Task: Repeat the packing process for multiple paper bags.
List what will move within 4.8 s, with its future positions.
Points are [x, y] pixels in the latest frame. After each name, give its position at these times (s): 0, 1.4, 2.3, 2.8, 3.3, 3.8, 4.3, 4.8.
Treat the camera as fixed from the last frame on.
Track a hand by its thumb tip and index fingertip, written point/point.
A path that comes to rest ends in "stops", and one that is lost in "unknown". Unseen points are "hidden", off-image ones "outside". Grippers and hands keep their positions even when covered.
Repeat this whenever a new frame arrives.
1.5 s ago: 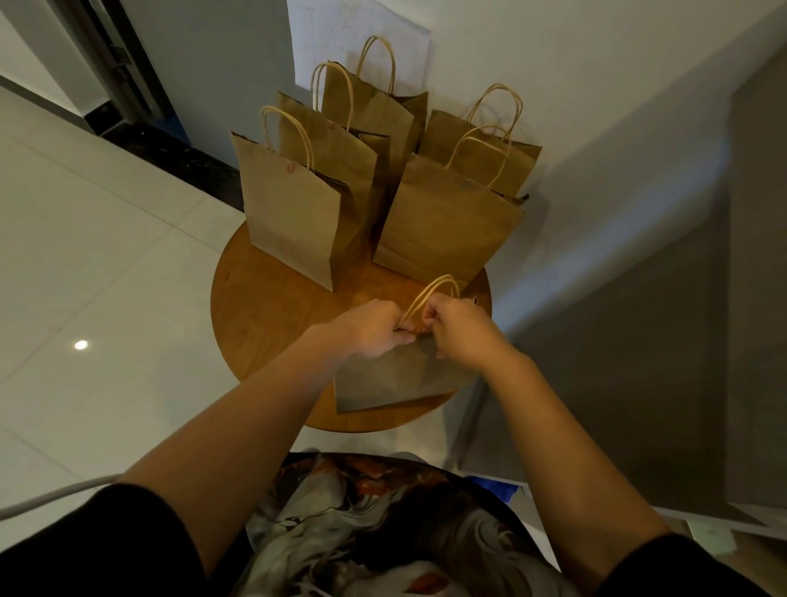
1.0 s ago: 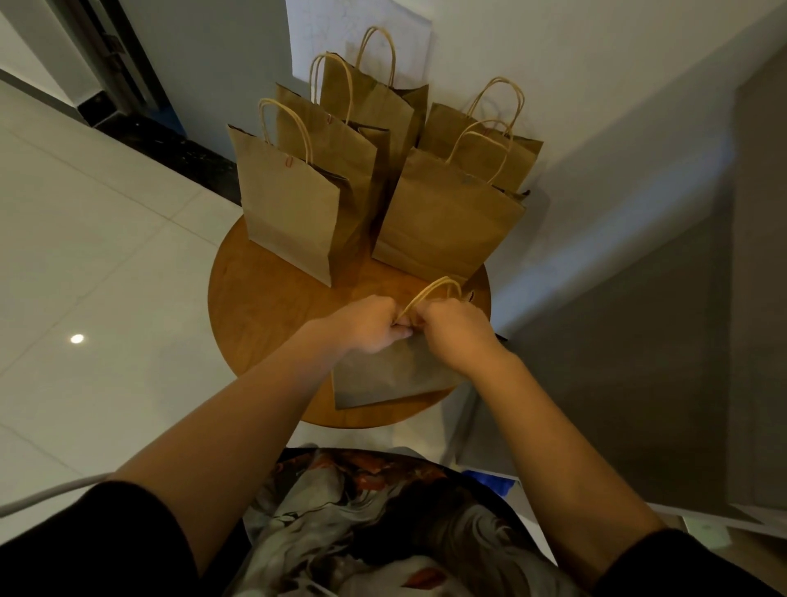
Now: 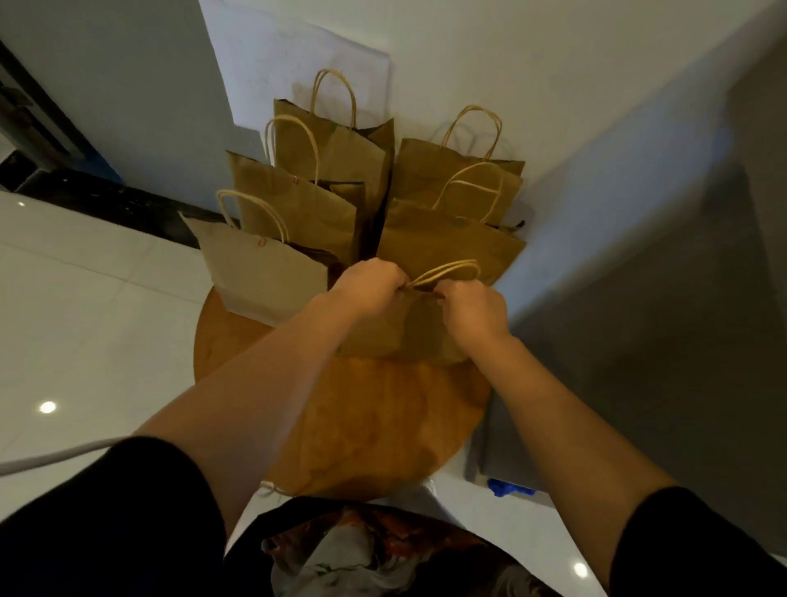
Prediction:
brown paper bag: [406, 324] [404, 303] stops
left hand: [399, 285]/[407, 288] outside outside outside outside outside outside outside
right hand: [443, 291]/[436, 289] outside outside outside outside unknown

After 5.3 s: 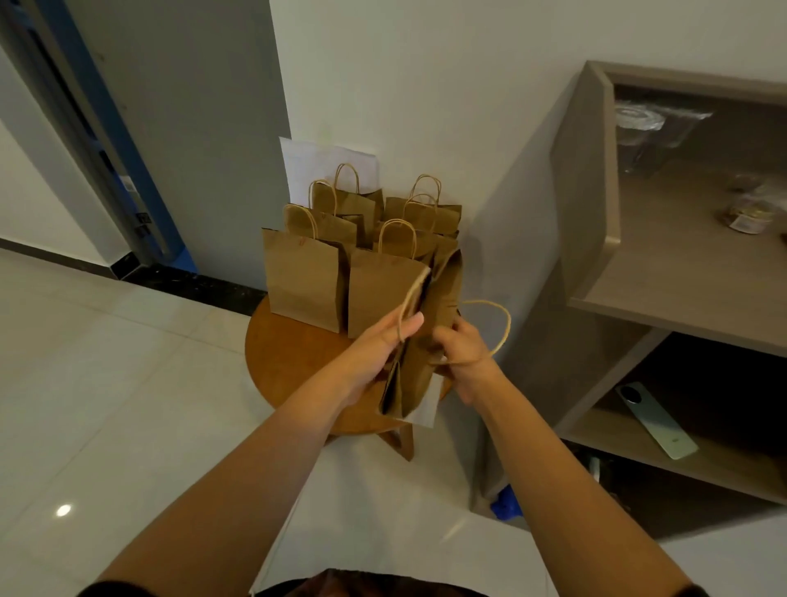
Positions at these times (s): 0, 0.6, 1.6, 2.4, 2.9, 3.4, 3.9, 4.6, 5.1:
brown paper bag: [424, 338] [413, 365] [390, 367] [374, 341] [384, 379] stops
lidded clear plastic cup: [633, 133] [633, 133] [633, 133] [633, 133] [633, 133] [633, 133] [630, 138] [627, 159] [710, 203]
left hand: [430, 314]/[432, 313] [376, 355]/[378, 373] [351, 349]/[345, 360] [350, 308]/[338, 326] [359, 300]/[364, 313] [626, 184]/[619, 211] [649, 95]/[643, 99] [638, 121]/[641, 94] [746, 237]/[720, 160]
right hand: [414, 332]/[409, 323] [449, 351]/[445, 360] [430, 338]/[434, 357] [400, 306]/[406, 325] [439, 325]/[452, 343] [621, 236]/[621, 257] [634, 129]/[664, 107] [617, 138]/[647, 121] [711, 169]/[762, 135]

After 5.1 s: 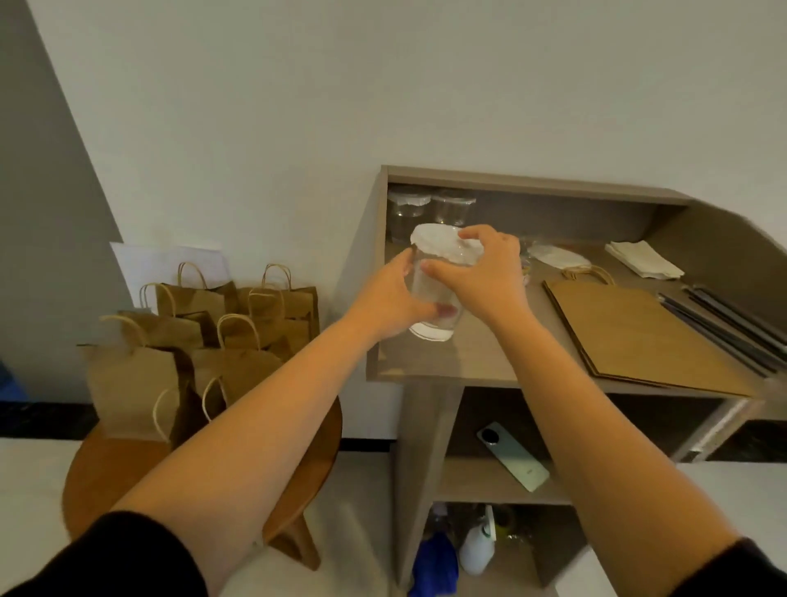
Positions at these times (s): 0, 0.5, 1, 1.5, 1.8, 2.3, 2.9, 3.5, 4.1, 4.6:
brown paper bag: [194, 418] [194, 418] [165, 482] [192, 452] [197, 454] [225, 459] [217, 460] [206, 466] [206, 466] hidden
lidded clear plastic cup: [440, 281] [299, 373] [179, 363] [178, 361] [214, 413] [225, 453] [227, 471] hidden hidden hidden
left hand: [460, 307]/[437, 248] [324, 401]/[298, 335] [189, 437]/[195, 399] [229, 451]/[195, 460] [233, 462]/[211, 466] [225, 499]/[208, 457] [206, 498]/[184, 477] [233, 409]/[222, 423] [486, 421]/[474, 428] [611, 308]/[609, 319]
right hand: [422, 259]/[456, 229] [251, 381]/[280, 312] [150, 376]/[174, 311] [147, 370]/[197, 304] [193, 436]/[200, 373] [218, 478]/[222, 423] [223, 481]/[233, 436] [253, 392]/[248, 397] [523, 434]/[524, 443] [646, 320]/[640, 330]

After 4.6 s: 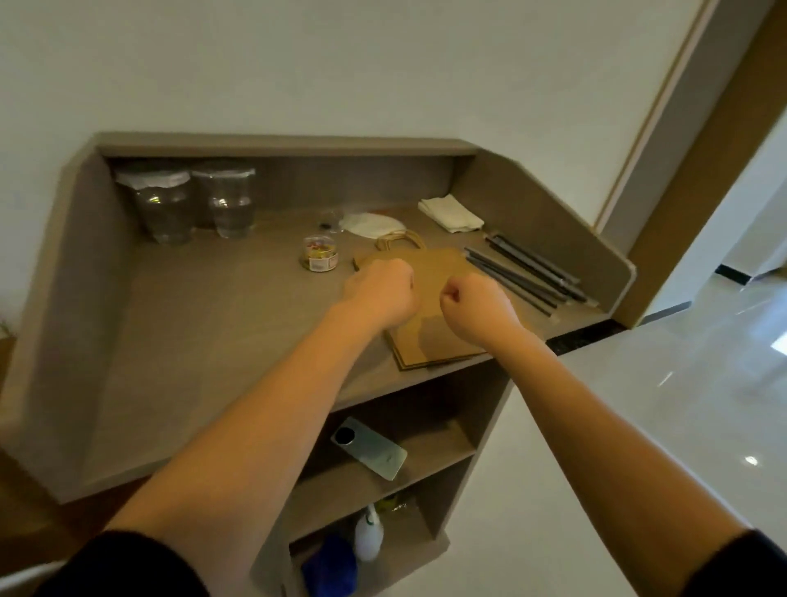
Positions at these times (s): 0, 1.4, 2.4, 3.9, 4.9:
white paper napkin: hidden [449, 198] [431, 212] [443, 244] [284, 432]
wrapped black straw: hidden hidden hidden [515, 263] [273, 416]
left hand: [407, 287]/[410, 298] [441, 222]/[441, 233] [433, 224]/[430, 219] [432, 233]/[430, 230] [283, 407]/[286, 397]
right hand: [444, 291]/[441, 303] [459, 209]/[457, 213] [450, 210]/[453, 216] [485, 238]/[485, 244] [263, 385]/[260, 362]

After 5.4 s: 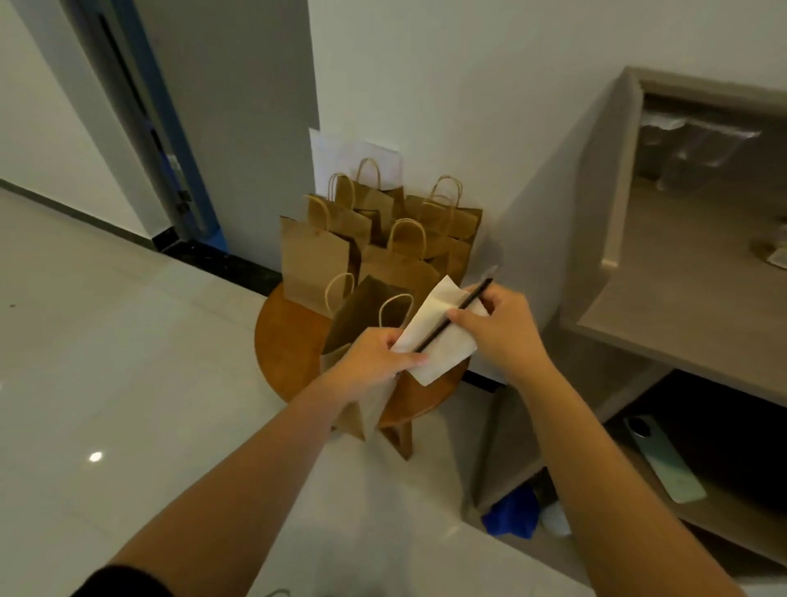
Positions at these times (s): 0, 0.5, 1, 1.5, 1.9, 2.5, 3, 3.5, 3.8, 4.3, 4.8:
brown paper bag: [363, 351] [364, 357] [359, 345] [354, 335] [346, 340] hidden hidden hidden hidden hidden hidden
white paper napkin: [439, 330] [370, 261] [364, 312] [342, 329] hidden hidden hidden hidden hidden hidden hidden
wrapped black straw: [445, 322] [376, 258] [362, 307] [347, 323] hidden hidden hidden hidden hidden hidden hidden
green paper clip: hidden hidden hidden hidden hidden hidden hidden hidden hidden outside [748, 200]
left hand: [433, 350]/[424, 336] [341, 304]/[349, 302] [349, 281]/[356, 289] [360, 279]/[368, 285] [443, 250]/[450, 261] [729, 185]/[724, 201] outside/[786, 229] outside/[779, 242] outside/[772, 233] outside [730, 190]/[741, 191]
right hand: [444, 305]/[455, 293] [380, 248]/[378, 241] [360, 302]/[365, 302] [357, 305]/[357, 302] [457, 279]/[462, 285] [728, 246]/[725, 256] outside outside outside outside [750, 198]/[745, 185]

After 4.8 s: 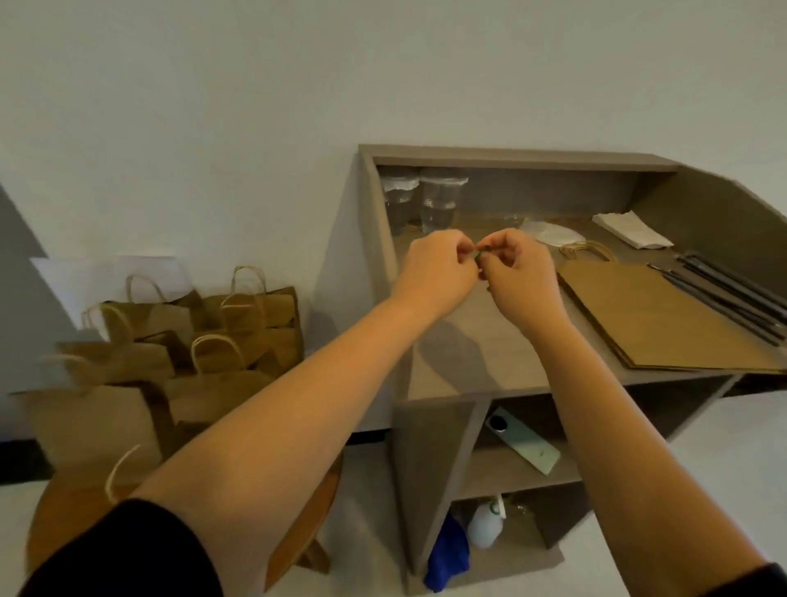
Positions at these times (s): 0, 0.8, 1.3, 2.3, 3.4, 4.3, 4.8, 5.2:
brown paper bag: hidden [159, 550] [197, 484] [196, 481] [151, 501] [142, 508] [146, 510] [84, 511]
green paper clip: [480, 255] [208, 453] hidden hidden [188, 461] [181, 466] [147, 468] [117, 470]
left hand: [465, 250]/[473, 246] [189, 496]/[81, 502] [242, 470]/[146, 458] [183, 464]/[186, 469] [179, 468]/[163, 479] [174, 463]/[167, 483] [175, 462]/[175, 477] [113, 464]/[107, 482]
right hand: [480, 252]/[472, 247] [203, 461]/[198, 467] [217, 404]/[222, 406] [248, 424]/[241, 426] [186, 446]/[180, 452] [180, 459]/[169, 464] [201, 463]/[190, 453] [144, 474]/[159, 444]

